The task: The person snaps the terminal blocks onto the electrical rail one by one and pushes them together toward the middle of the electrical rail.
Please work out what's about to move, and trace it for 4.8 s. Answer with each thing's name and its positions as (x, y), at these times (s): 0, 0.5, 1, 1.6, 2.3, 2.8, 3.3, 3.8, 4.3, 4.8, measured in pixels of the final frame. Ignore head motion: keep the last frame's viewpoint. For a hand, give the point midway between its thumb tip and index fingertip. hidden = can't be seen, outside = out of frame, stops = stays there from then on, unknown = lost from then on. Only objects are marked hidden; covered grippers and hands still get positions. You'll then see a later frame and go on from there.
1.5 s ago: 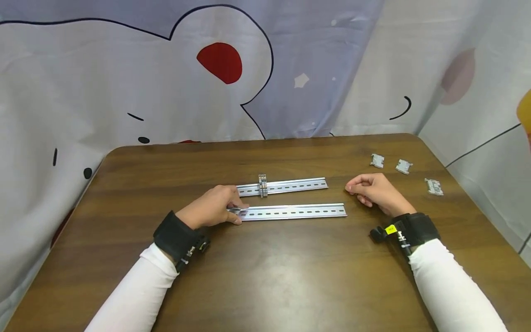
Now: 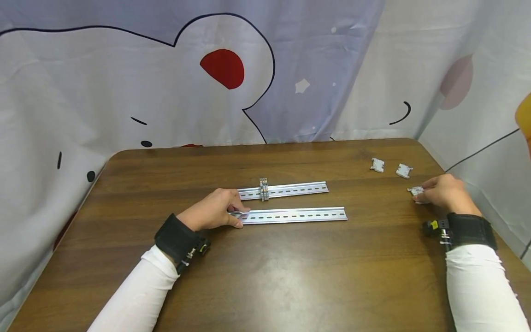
grey terminal block: (418, 193) (401, 201) (362, 215) (347, 215) (342, 211) (341, 210) (344, 212) (337, 211) (317, 212) (282, 214)
right hand: (413, 192) (393, 198) (358, 211) (339, 207) (337, 202) (336, 203) (337, 201) (335, 206) (313, 206) (280, 208)

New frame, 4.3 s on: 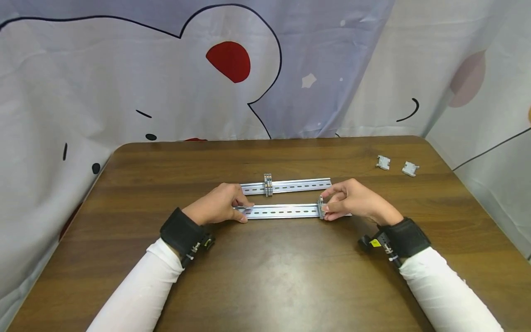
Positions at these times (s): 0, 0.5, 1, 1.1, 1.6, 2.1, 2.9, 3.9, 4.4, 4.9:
grey terminal block: (321, 208) (286, 210) stops
grey terminal block: (383, 162) (383, 162) (383, 162) (383, 162) (383, 162) (383, 162) (383, 160) (373, 180) (367, 187) (358, 205)
right hand: (317, 203) (284, 204) (284, 205) (284, 205) (297, 195) (332, 186) (371, 169) (369, 180) (365, 188) (352, 202)

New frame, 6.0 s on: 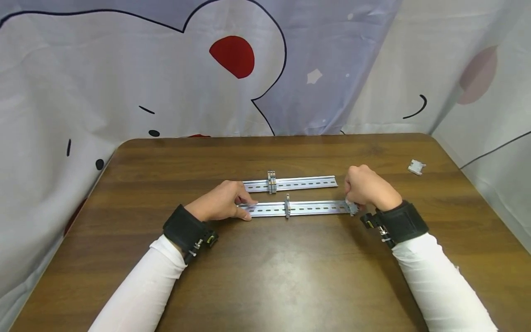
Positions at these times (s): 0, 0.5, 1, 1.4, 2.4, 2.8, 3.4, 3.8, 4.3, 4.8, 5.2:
grey terminal block: (352, 207) (350, 207) (349, 205) (337, 205) (297, 206) (289, 207) stops
grey terminal block: (417, 167) (417, 167) (417, 167) (417, 167) (417, 167) (417, 167) (417, 167) (417, 167) (417, 167) (407, 171) (400, 174)
right hand: (347, 198) (343, 199) (344, 201) (333, 201) (295, 201) (287, 201) (290, 200) (333, 190) (382, 175) (392, 174) (392, 180)

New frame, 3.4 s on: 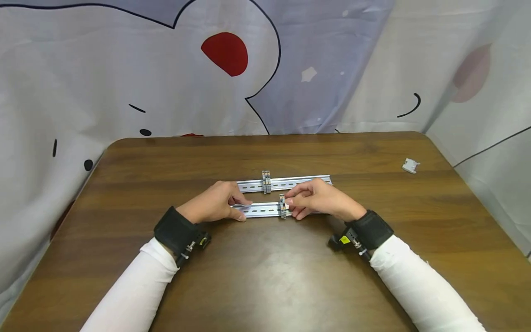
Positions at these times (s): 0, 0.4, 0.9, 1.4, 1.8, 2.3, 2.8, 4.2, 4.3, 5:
grey terminal block: (411, 165) (411, 165) (411, 165) (402, 170) (395, 173) (396, 182) (388, 187) (346, 205) stops
right hand: (285, 200) (329, 190) (377, 174) (387, 173) (387, 179) (388, 175) (381, 184) (344, 198) stops

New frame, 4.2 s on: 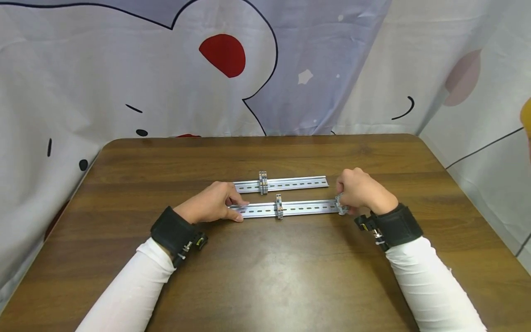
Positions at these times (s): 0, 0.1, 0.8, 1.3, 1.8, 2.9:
grey terminal block: (341, 205) (340, 205) (341, 204) (329, 204) (303, 206) hidden
right hand: (339, 199) (339, 198) (337, 196) (326, 200) (300, 201) unknown

